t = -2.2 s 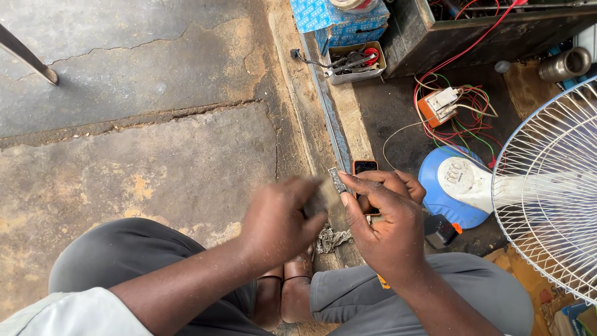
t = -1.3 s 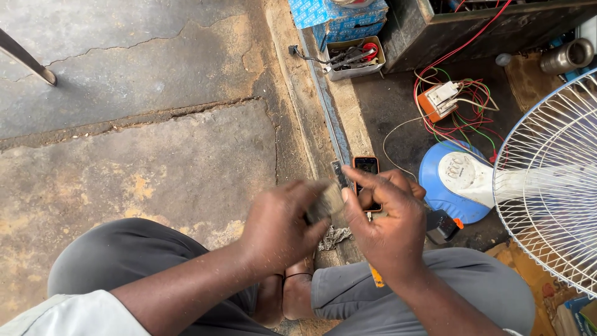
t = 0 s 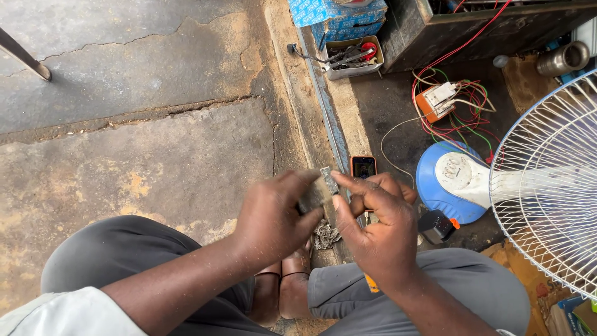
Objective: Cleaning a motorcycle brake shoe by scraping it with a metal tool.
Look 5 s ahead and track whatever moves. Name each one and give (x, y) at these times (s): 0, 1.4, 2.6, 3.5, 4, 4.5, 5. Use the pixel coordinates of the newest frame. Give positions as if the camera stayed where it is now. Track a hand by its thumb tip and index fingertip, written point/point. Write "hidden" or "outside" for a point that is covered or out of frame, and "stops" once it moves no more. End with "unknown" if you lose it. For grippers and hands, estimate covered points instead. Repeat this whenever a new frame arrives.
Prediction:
curved brake shoe: (315, 193) (320, 197) (318, 189) (327, 188) (333, 191) (338, 197) (321, 186)
orange hacksaw blade: (334, 189) (337, 185) (339, 196) (337, 179) (351, 184) (361, 232) (359, 240)
left hand: (320, 216)/(320, 176) (323, 213)/(320, 174) (324, 210)/(320, 178) (326, 207)/(316, 185) (329, 209)/(327, 179) (333, 213)/(331, 179) (325, 205)/(325, 171)
right hand: (336, 201)/(337, 172) (336, 203)/(334, 175) (342, 207)/(342, 181) (345, 206)/(338, 184) (353, 200)/(353, 174) (352, 203)/(352, 179) (350, 201)/(349, 179)

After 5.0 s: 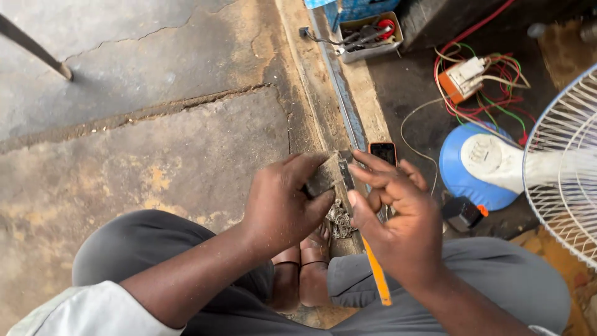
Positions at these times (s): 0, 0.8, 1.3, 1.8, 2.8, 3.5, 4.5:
orange hacksaw blade: (364, 235) (366, 241) (361, 247) (359, 255) (362, 256) (341, 185) (342, 180)
left hand: (329, 198)/(330, 162) (329, 198)/(327, 165) (322, 196)/(321, 161) (317, 198)/(318, 162) (321, 198)/(321, 164) stops
right hand: (355, 194)/(354, 171) (347, 191)/(347, 164) (343, 190)/(343, 169) stops

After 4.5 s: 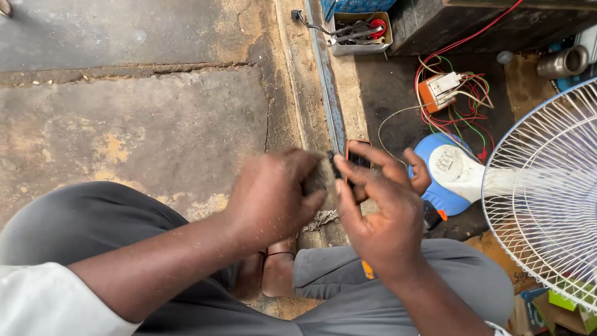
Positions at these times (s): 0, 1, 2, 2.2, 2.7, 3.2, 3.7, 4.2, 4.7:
curved brake shoe: (320, 176) (318, 173) (313, 173) (313, 172) (308, 174) stops

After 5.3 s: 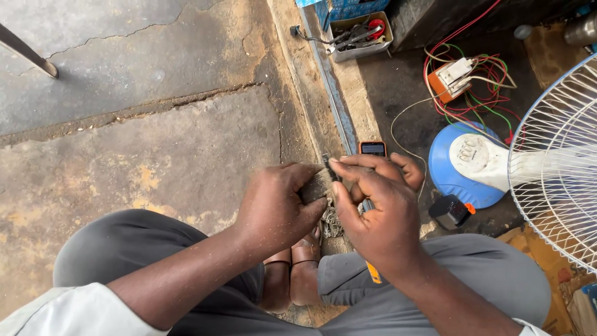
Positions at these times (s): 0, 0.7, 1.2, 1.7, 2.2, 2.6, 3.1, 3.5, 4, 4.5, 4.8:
left hand: (321, 200)/(314, 180) (319, 200)/(318, 173) (319, 202)/(317, 177) (319, 201)/(319, 171) (317, 196)/(316, 166) (320, 202)/(318, 173) (319, 202)/(316, 173) (321, 205)/(319, 175) (323, 206)/(320, 179) (322, 207)/(321, 174) (322, 207)/(322, 174)

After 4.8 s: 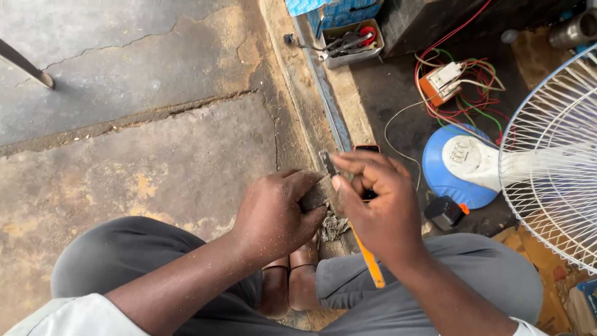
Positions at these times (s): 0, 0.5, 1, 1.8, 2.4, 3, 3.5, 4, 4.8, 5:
curved brake shoe: (316, 194) (317, 192) (317, 189) (309, 174) (308, 166) (315, 177) (318, 186) (316, 186) (313, 187) (311, 184)
orange hacksaw blade: (331, 172) (352, 220) (353, 223) (349, 226) (378, 188) (342, 171) (339, 178) (339, 175) (333, 178) (332, 183)
left hand: (320, 210)/(319, 177) (320, 210)/(318, 180) (318, 205)/(317, 184) (315, 191)/(316, 184) (315, 180)/(315, 178) (316, 193)/(312, 179) (321, 204)/(318, 174) stops
right hand: (336, 185)/(335, 166) (337, 187)/(334, 167) (338, 189)/(335, 169) (336, 188)/(334, 166) (383, 173)/(372, 155) (362, 195)/(356, 186) (342, 199)/(336, 159) (341, 196)/(338, 158) (334, 199)/(328, 164) (339, 194)/(336, 160)

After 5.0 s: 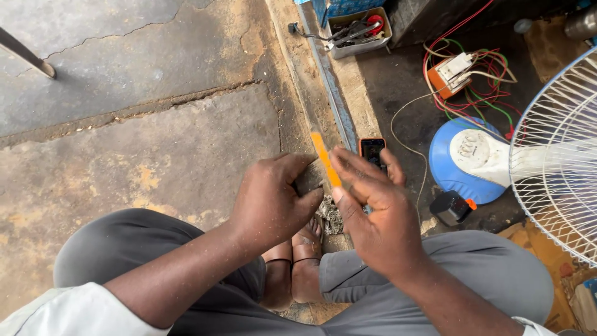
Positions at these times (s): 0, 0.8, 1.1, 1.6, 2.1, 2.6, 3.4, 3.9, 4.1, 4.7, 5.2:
curved brake shoe: (311, 177) (313, 176) (314, 177) (309, 163) (311, 165) (312, 166) (305, 163) (299, 165) (309, 175) (301, 167) (306, 166)
orange hacksaw blade: (332, 175) (333, 173) (333, 177) (320, 168) (324, 166) (325, 165) (321, 164) (323, 163) (321, 160) (320, 161) (312, 167)
left hand: (317, 197)/(314, 164) (317, 194)/(314, 161) (318, 193)/(314, 162) (312, 180)/(302, 165) (318, 188)/(309, 163) (318, 188)/(312, 156) (313, 182)/(306, 159) (313, 183)/(306, 153) (314, 188)/(308, 158) (313, 186)/(307, 158) (309, 178)/(298, 170)
right hand: (339, 187)/(336, 152) (335, 189)/(331, 157) (335, 194)/(333, 164) (333, 201)/(328, 174) (340, 197)/(333, 170) (340, 196)/(336, 168) (337, 199)/(333, 170) (338, 198)/(334, 171) (338, 197)/(334, 168) (338, 196)/(334, 167) (332, 205)/(327, 173)

